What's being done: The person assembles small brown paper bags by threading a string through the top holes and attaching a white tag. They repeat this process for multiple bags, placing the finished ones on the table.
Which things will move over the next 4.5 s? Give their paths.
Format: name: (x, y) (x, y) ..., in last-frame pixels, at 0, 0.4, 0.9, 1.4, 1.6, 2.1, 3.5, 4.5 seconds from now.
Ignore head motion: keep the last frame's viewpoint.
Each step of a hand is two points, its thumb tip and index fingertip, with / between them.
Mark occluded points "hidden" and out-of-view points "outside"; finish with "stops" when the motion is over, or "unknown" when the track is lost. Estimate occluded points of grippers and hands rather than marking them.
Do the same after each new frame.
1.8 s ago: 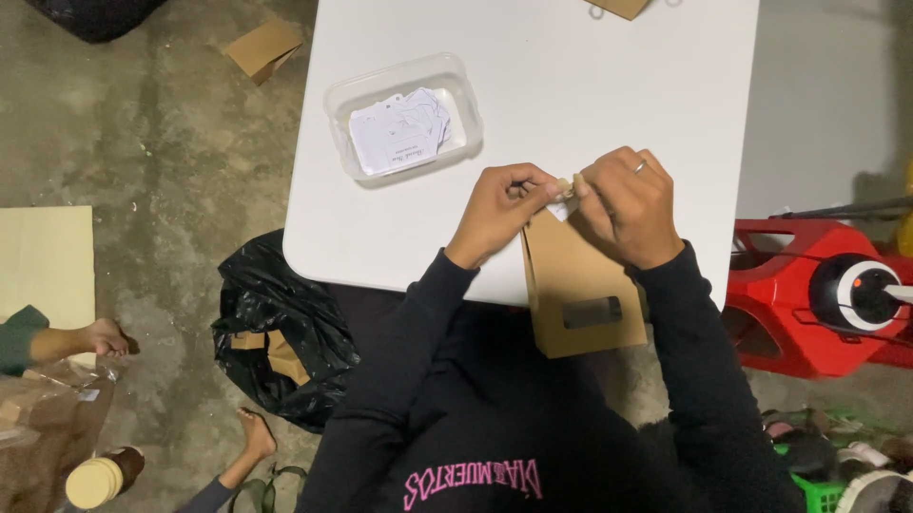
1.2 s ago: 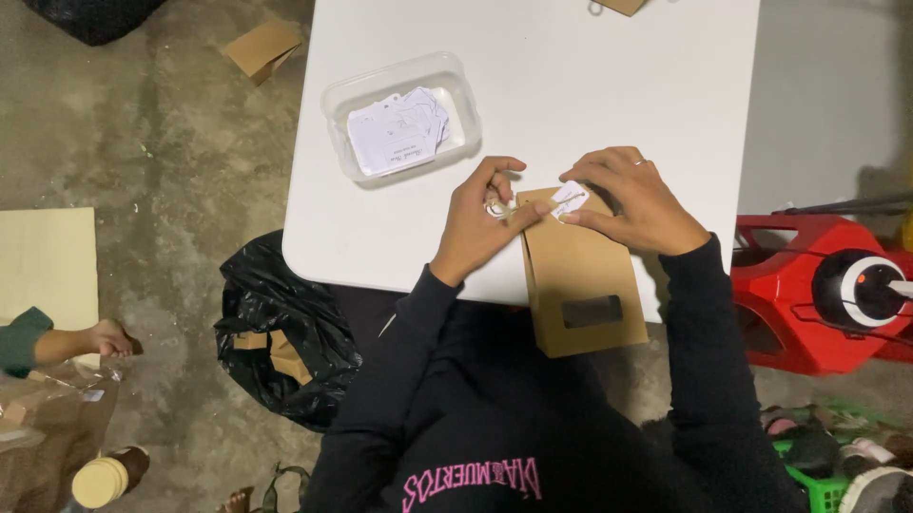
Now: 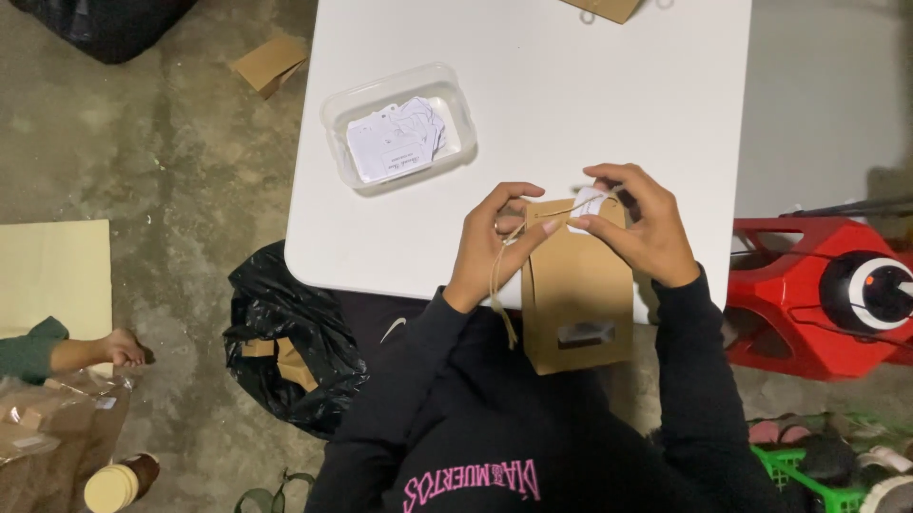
brown paper bag with window: (578, 285) (577, 224) (559, 221) (566, 222) (565, 220) (547, 221) (558, 229) (580, 225)
white paper tag: (586, 207) (623, 208) (635, 230) (648, 251) (653, 262) (646, 241) stops
twine string: (502, 256) (518, 210) (541, 220) (606, 204) (616, 205) (626, 184) (621, 196) (621, 187)
left hand: (550, 225)/(536, 194) (569, 201)/(545, 170) (583, 229)/(554, 177) (512, 183)/(520, 188) (517, 190)/(518, 186) (489, 210)/(480, 165) (551, 219)/(525, 156) (549, 217)/(547, 166)
right hand: (572, 224)/(586, 172) (656, 246)/(649, 131) (608, 213)/(596, 184) (685, 209)/(676, 181) (675, 186)/(686, 163) (760, 167)/(805, 126) (775, 232)/(791, 195) (686, 207)/(732, 175)

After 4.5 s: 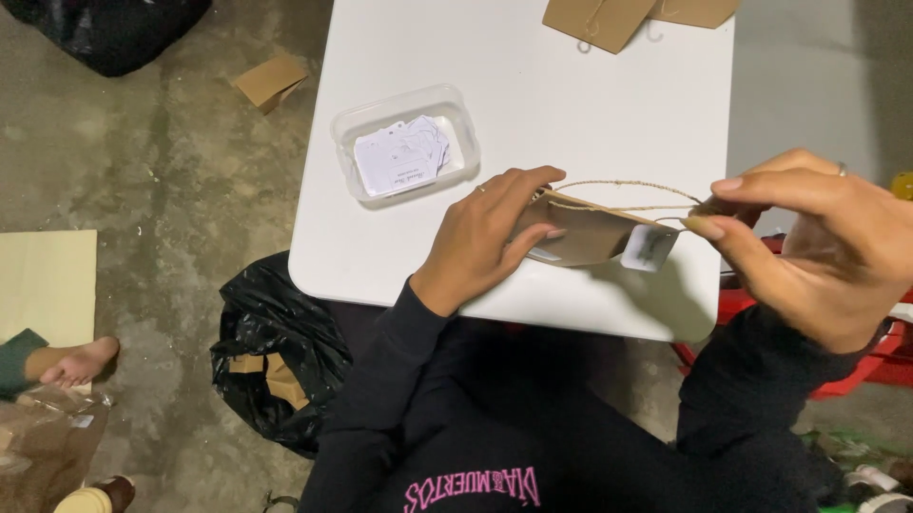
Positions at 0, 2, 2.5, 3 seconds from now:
brown paper bag with window: (588, 232) hidden outside outside
right hand: (688, 215)/(731, 186) (568, 164)/(565, 167) (574, 165)/(566, 172) (575, 167)/(568, 175)

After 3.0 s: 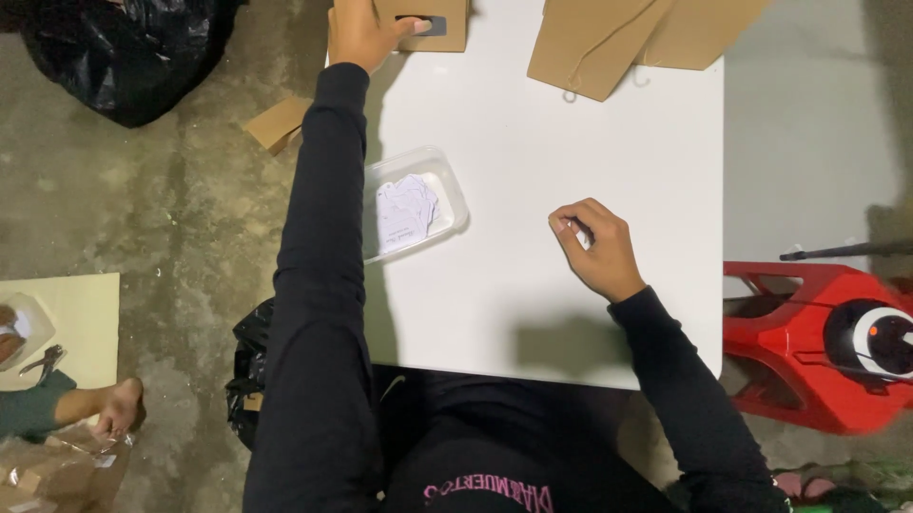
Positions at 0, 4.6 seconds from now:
brown paper bag with window: (595, 41) (537, 98)
left hand: (424, 23)/outside (394, 245)/(385, 230)
right hand: (559, 222)/(552, 229) (549, 95)/(573, 101)

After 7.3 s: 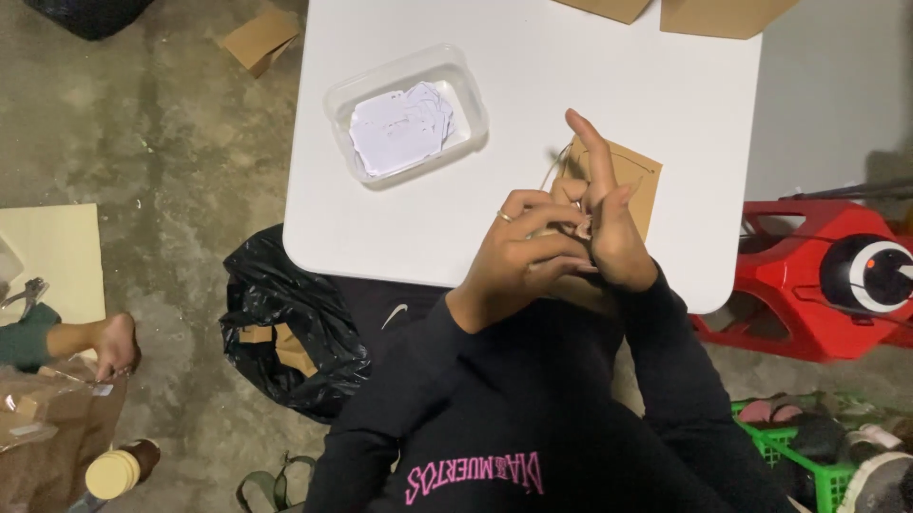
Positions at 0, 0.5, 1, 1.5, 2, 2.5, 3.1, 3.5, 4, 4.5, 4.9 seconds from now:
brown paper bag with window: (622, 207) (598, 202) (586, 236) stops
white paper tag: (508, 198) (549, 234) (574, 264) (540, 237) (553, 250) (564, 247) (552, 248) (555, 245) (545, 250) (541, 257) (573, 251)
twine string: (635, 171) (556, 216) (608, 207) (574, 214) (580, 217) (591, 215) (587, 215) (586, 226) (620, 207) (629, 205) (634, 213)
left hand: (589, 261)/(586, 259) (547, 228)/(542, 224) (575, 247)/(571, 249) (551, 216)/(550, 202) (565, 236)/(548, 223) (568, 228)/(565, 218) (560, 227)/(552, 215) (560, 233)/(560, 221) (574, 252)/(565, 242) (567, 258)/(564, 249) (576, 252)/(574, 252)
right hand: (639, 193)/(567, 118) (559, 219)/(553, 233) (608, 244)/(597, 239) (568, 213)/(575, 200) (566, 221)/(570, 229) (583, 213)/(579, 219) (575, 222)/(571, 226) (571, 230)/(586, 219) (567, 247)/(571, 233) (576, 253)/(567, 246) (569, 263)/(569, 242)

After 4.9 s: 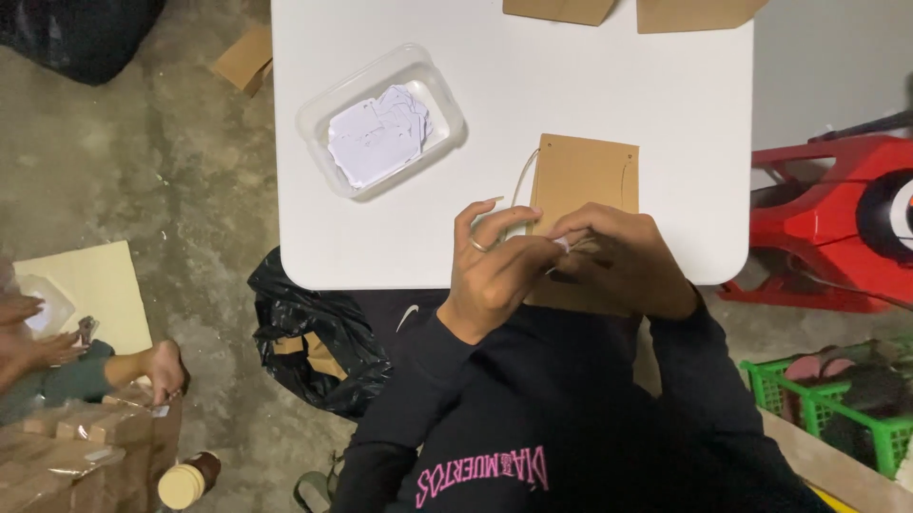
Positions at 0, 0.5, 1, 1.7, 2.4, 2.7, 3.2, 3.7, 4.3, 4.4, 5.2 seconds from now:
brown paper bag with window: (583, 218) (583, 218) (583, 218) (568, 256) (567, 258) (570, 258) (569, 258) (566, 256) (564, 253) (564, 254) (568, 260)
white paper tag: (558, 247) (563, 243) (565, 242) (606, 175) (596, 164) hidden hidden hidden hidden hidden hidden
twine string: (616, 200) (630, 193) (634, 186) (580, 221) (541, 194) hidden hidden hidden (515, 188) (514, 190) (516, 181)
left hand: (560, 248)/(559, 248) (555, 243)/(563, 250) (561, 242)/(565, 246) (526, 196)/(528, 204) (528, 186)/(531, 187) (515, 185)/(520, 177) (521, 185)/(520, 180) (523, 184)/(522, 178) (519, 183)/(518, 186) (514, 183)/(516, 187) (496, 189)/(504, 189)
right hand: (555, 259)/(552, 238) (558, 263)/(564, 251) (558, 253)/(562, 245) (632, 196)/(612, 174) (542, 193)/(537, 191) (541, 173)/(541, 173) (538, 166)/(538, 170) (536, 164)/(537, 169) (515, 195)/(521, 167) (510, 203)/(524, 170) (522, 195)/(527, 180)

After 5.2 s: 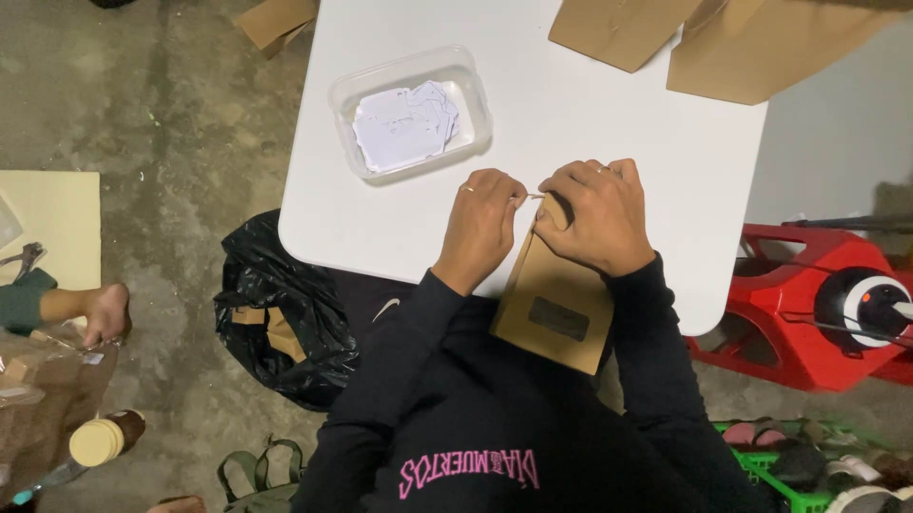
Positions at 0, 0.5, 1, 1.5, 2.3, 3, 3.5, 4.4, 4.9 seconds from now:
twine string: (535, 195) (542, 193) (540, 206) (543, 205) (519, 207) (508, 216) (511, 198) (513, 198) (537, 216)
left hand: (514, 199)/(521, 201) (535, 193)/(534, 197) (524, 197)/(527, 198) (521, 208)/(526, 211) (479, 232)/(484, 231) (502, 215)/(501, 210) (501, 199)/(491, 186) (513, 193)/(504, 177) (530, 213)/(520, 207)
right hand: (539, 210)/(546, 197) (536, 212)/(549, 188) (532, 221)/(542, 205) (536, 220)/(561, 203) (555, 206)/(560, 202) (510, 213)/(502, 212) (526, 192)/(520, 195) (520, 200)/(514, 203) (525, 221)/(535, 233)

